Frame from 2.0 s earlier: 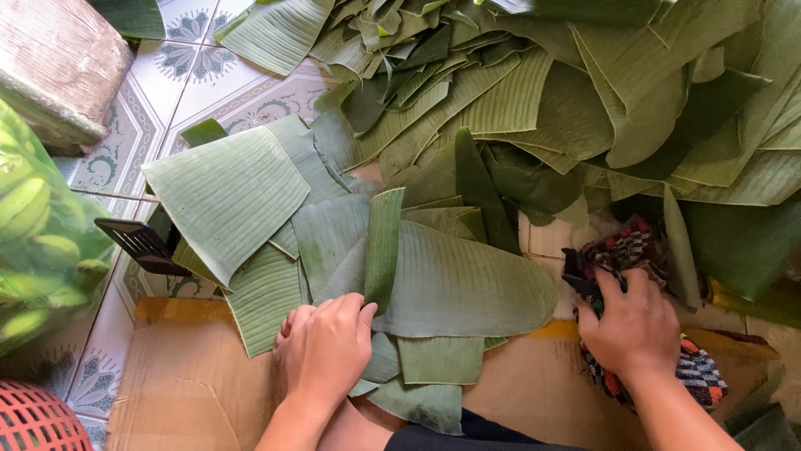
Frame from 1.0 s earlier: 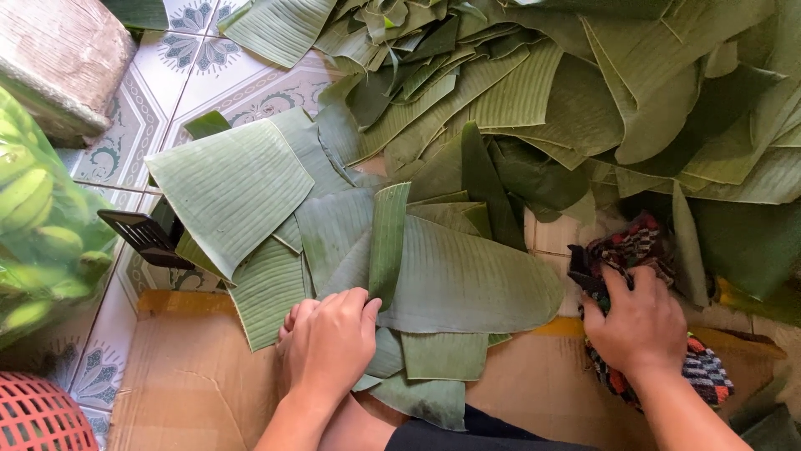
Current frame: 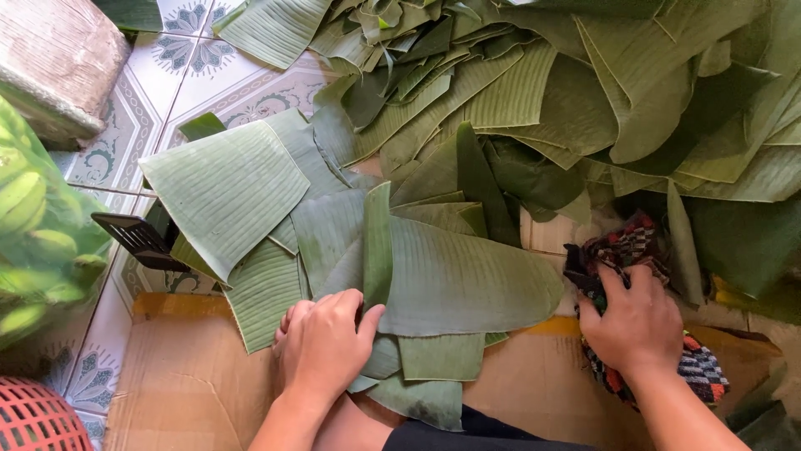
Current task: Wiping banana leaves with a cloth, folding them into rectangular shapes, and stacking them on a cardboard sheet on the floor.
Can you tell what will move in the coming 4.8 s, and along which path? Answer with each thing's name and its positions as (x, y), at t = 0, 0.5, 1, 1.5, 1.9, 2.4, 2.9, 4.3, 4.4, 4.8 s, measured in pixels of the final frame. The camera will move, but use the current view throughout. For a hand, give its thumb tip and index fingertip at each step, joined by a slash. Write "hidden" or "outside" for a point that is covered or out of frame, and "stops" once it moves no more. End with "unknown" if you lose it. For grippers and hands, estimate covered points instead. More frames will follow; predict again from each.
left hand: (374, 308)/(353, 320) (372, 312)/(357, 321) (373, 314)/(353, 328) (371, 313)/(350, 334) (359, 316)/(348, 332) (377, 301)/(342, 314) (358, 305)/(344, 322) (373, 301)/(353, 320) (373, 298)/(349, 325) (365, 298)/(353, 326)

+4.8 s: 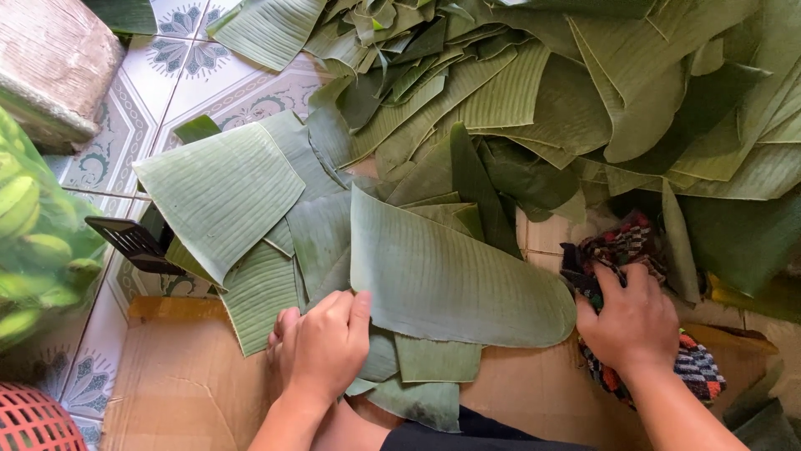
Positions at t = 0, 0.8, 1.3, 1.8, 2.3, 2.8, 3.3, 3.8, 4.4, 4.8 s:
left hand: (361, 300)/(350, 328) (378, 307)/(351, 332) (363, 304)/(353, 308) (371, 305)/(355, 322) (372, 299)/(344, 335) (372, 300)/(347, 334) (372, 299)/(347, 335) (373, 301)/(346, 336) (374, 302)/(348, 334) (362, 306)/(348, 300)

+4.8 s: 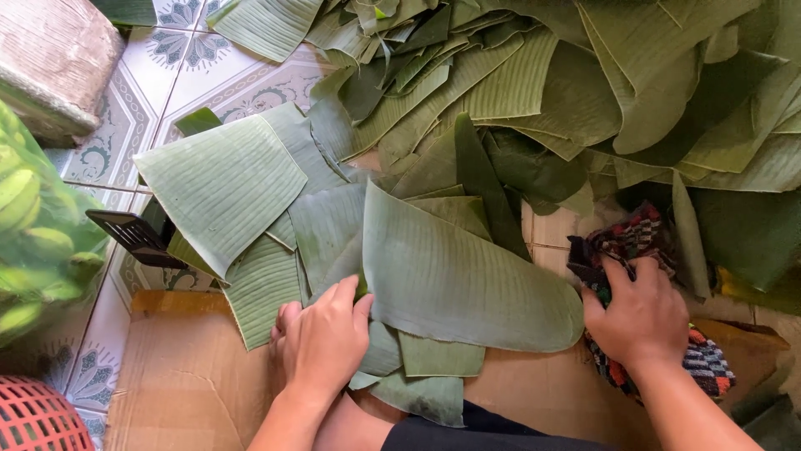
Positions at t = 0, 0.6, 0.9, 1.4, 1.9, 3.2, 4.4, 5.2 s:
tapered banana leaf piece with rounded tip: (459, 281) (457, 280) (458, 278) (458, 282) (464, 284) (466, 287) (432, 282) (439, 282)
left hand: (365, 301)/(351, 296) (375, 291)/(355, 268) (374, 301)/(356, 312) (366, 295)/(356, 337) (388, 311)/(361, 338) (390, 311)/(359, 328) (338, 297)/(333, 287) (350, 290)/(327, 311)

